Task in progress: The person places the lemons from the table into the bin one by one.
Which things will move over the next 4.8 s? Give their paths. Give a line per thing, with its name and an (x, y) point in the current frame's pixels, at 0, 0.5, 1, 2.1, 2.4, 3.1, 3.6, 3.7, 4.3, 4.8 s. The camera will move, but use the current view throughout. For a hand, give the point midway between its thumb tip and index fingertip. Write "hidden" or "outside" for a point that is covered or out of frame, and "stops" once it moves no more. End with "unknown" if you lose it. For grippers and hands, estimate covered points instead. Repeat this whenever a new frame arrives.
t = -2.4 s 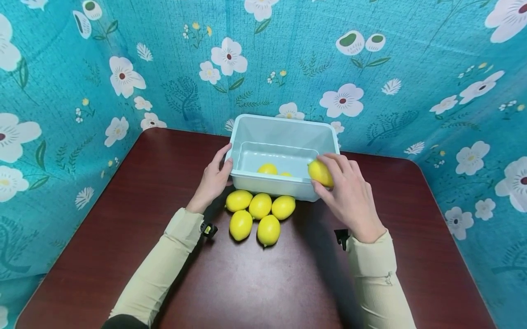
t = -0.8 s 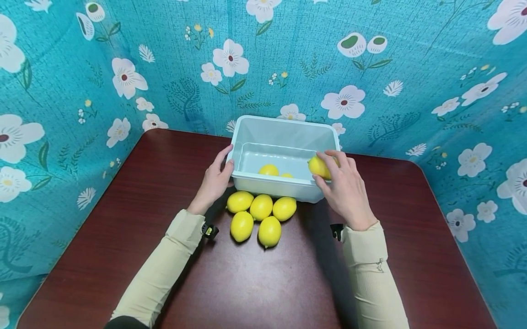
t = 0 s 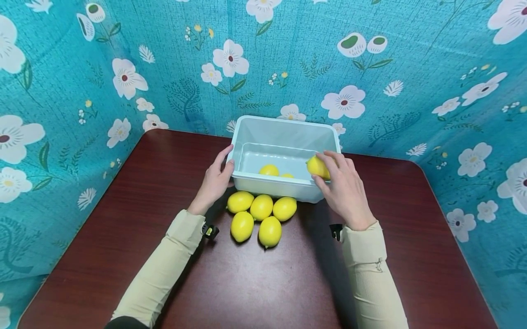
right hand: (321, 167) (320, 168) (320, 167) (322, 171) (322, 173) (319, 181) (295, 203) (289, 209) (271, 226) (267, 227)

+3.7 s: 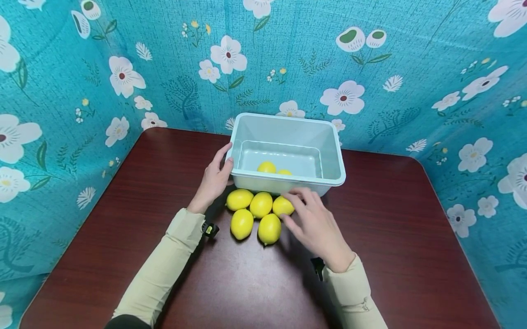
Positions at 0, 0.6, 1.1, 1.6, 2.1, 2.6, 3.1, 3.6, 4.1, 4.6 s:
yellow lemon: (269, 228) (269, 228) (269, 228) (269, 228) (269, 232) (274, 236) (272, 237) (269, 239) stops
right hand: (288, 207) (270, 224) (267, 224) (267, 228) (266, 233) (272, 242) (274, 241) (272, 245) stops

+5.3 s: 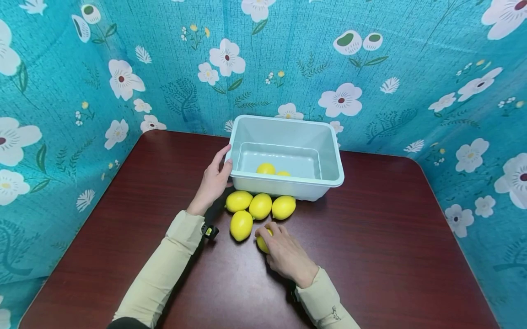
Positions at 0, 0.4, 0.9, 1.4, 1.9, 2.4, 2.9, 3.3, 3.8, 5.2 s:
yellow lemon: (267, 240) (266, 241) (267, 241) (268, 240) (268, 239) (269, 236) (271, 234) (272, 233) (273, 232) (277, 225)
right hand: (269, 246) (269, 244) (268, 245) (267, 244) (266, 241) (265, 238) (268, 237) (269, 236) (270, 233) (273, 225)

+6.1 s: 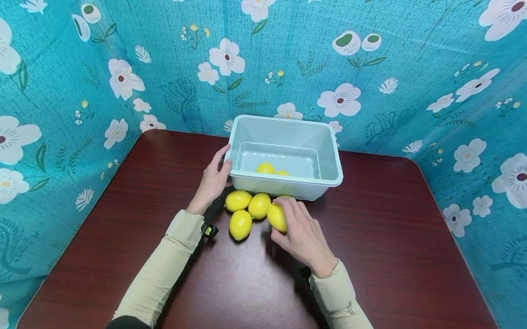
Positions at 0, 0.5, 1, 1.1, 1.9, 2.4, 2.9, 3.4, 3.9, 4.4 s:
yellow lemon: (279, 218) (280, 217) (282, 215) (282, 215) (287, 209) (291, 202) (294, 198) (298, 194) (303, 191) (308, 187)
right hand: (279, 217) (280, 217) (281, 216) (281, 216) (287, 207) (291, 201) (294, 196) (298, 192) (303, 190) (309, 186)

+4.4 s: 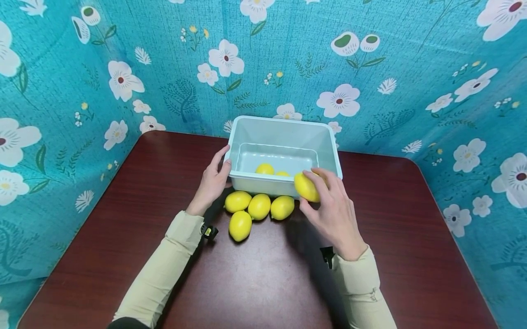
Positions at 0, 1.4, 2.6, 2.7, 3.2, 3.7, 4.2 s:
yellow lemon: (307, 187) (321, 173) (324, 165) (325, 164) (323, 166) (320, 168) (318, 168)
right hand: (308, 186) (322, 173) (328, 165) (328, 165) (326, 166) stops

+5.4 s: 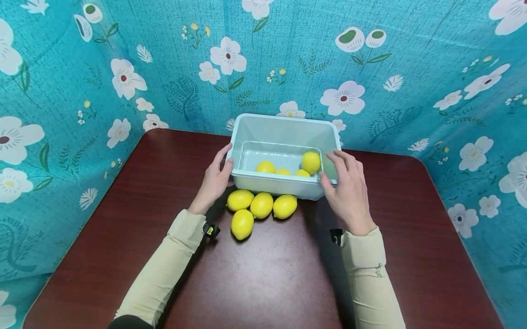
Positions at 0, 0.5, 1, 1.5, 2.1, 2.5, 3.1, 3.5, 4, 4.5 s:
left hand: (237, 151) (236, 150) (237, 151) (237, 151) (236, 151) (236, 151) (236, 151) (225, 160) (233, 188) (252, 211)
right hand: (330, 164) (336, 164) (343, 164) (343, 163) (330, 168) stops

